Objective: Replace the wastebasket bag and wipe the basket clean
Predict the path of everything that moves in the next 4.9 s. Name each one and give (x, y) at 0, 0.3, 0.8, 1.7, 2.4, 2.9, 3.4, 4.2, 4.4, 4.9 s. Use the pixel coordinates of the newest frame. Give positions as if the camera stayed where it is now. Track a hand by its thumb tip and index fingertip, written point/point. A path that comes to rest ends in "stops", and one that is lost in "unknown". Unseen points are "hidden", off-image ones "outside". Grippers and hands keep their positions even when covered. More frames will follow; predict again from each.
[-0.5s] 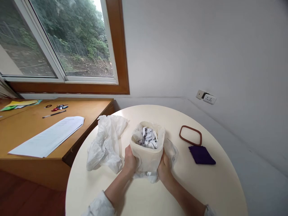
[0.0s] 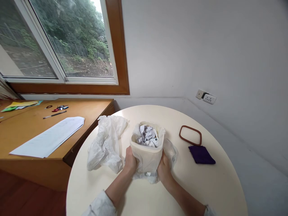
small cream wastebasket with plastic liner: (148, 149) (148, 149) (147, 149) (147, 150) (144, 153) (143, 153) (144, 151) (146, 150) (146, 150) (148, 148)
left hand: (135, 145)/(135, 150) (135, 146)/(135, 150) (132, 141)/(134, 145) (134, 146)/(136, 150) (122, 141)/(127, 133) (122, 145)/(128, 134) (132, 147)/(128, 132) (144, 155)/(128, 131) (144, 156)/(128, 132) (147, 159)/(130, 133)
right hand: (159, 150)/(157, 141) (158, 149)/(157, 141) (164, 147)/(162, 138) (159, 150)/(155, 144) (171, 135)/(166, 129) (142, 137)/(132, 141) (139, 153)/(143, 154) (140, 156)/(138, 154) (144, 143)/(139, 146) (145, 141)/(143, 143)

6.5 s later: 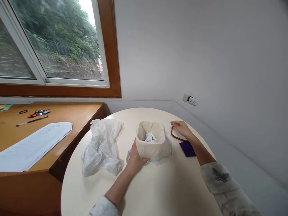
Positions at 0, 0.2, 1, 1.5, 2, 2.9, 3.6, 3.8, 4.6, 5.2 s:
brown wastebasket rim ring: (179, 133) (181, 133) (171, 112) (156, 125) (151, 130) (149, 131) (146, 131) (147, 131) (148, 132) (147, 135)
left hand: (148, 158)/(139, 138) (149, 157)/(139, 139) (150, 156)/(134, 135) (149, 155)/(135, 135) (149, 156)/(136, 136) (150, 156)/(133, 136) (149, 157)/(135, 136) (149, 156)/(134, 136) (148, 155)/(134, 135) (146, 155)/(138, 139)
right hand: (173, 123)/(170, 123) (179, 135)/(177, 134) (169, 122)/(166, 122) (157, 139)/(153, 139) (151, 142)/(149, 144) (140, 134)/(137, 122) (140, 137)/(136, 125) (140, 137)/(136, 125) (140, 137)/(136, 126) (139, 137)/(135, 127)

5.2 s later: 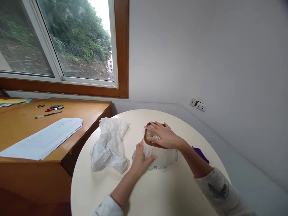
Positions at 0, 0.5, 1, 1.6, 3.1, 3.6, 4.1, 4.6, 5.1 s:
small cream wastebasket with plastic liner: (159, 148) (156, 144) (145, 132) (139, 128) (136, 126) stops
brown wastebasket rim ring: (158, 136) (156, 133) (145, 123) (138, 118) (136, 116) stops
purple cloth: (201, 155) (201, 155) (201, 155) (201, 155) hidden (196, 154) (158, 162) (137, 152) (139, 153)
left hand: (154, 156)/(146, 139) (150, 155)/(144, 142) (143, 151)/(141, 145) (147, 158)/(147, 147) (149, 161)/(150, 156) (152, 164)/(155, 160) (147, 162)/(151, 163) (140, 154)/(144, 154) (137, 152)/(140, 152)
right hand: (149, 137)/(145, 127) (153, 124)/(154, 120) (142, 116)/(143, 114) (135, 114)/(136, 111) (151, 108)/(151, 105) (193, 155)/(194, 147) (157, 174)/(155, 157) (134, 170)/(133, 152) (143, 158)/(139, 151)

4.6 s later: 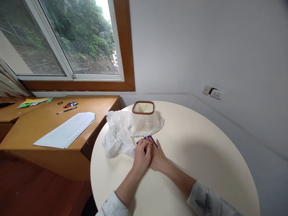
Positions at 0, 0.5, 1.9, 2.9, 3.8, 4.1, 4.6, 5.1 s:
left hand: (149, 145)/(153, 145) (145, 142)/(149, 143) (170, 172)/(174, 156) (172, 176)/(173, 156) unknown
right hand: (144, 159)/(141, 142) (151, 149)/(147, 142) (181, 168)/(174, 156) unknown

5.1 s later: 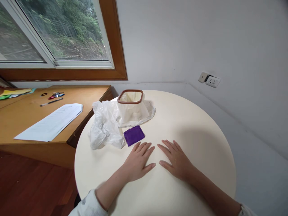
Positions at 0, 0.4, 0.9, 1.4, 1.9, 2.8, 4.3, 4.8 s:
purple cloth: (134, 136) (134, 136) (133, 134) (133, 134) (133, 135) (132, 137) (134, 148) (124, 148)
left hand: (155, 165)/(156, 148) (155, 164)/(156, 149) (139, 146)/(143, 137) (138, 145)/(141, 136) (138, 143)/(140, 133) (139, 145)/(141, 140) (134, 144)/(137, 140) (140, 150)/(143, 141)

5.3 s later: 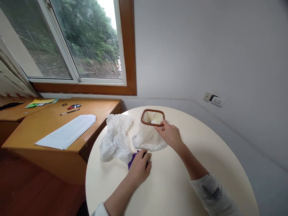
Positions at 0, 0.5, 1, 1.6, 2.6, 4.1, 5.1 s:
small cream wastebasket with plastic liner: (152, 129) (158, 129) (159, 129) (158, 130) (158, 130) stops
brown wastebasket rim ring: (153, 118) (159, 118) (159, 118) (158, 117) (159, 117) (165, 109) (201, 141)
purple cloth: (135, 161) (146, 159) (140, 160) stops
left hand: (149, 162)/(153, 157) (149, 145)/(149, 140) (155, 122)/(151, 112) (158, 124)/(158, 122) (159, 126)/(155, 120) (155, 128)/(155, 120) (157, 127)/(155, 117)
right hand: (157, 127)/(161, 126) (167, 125)/(168, 126) (167, 126)/(164, 123) (162, 125)/(160, 125) (160, 127)/(160, 122) (178, 111)/(174, 114) (199, 148)/(198, 150)

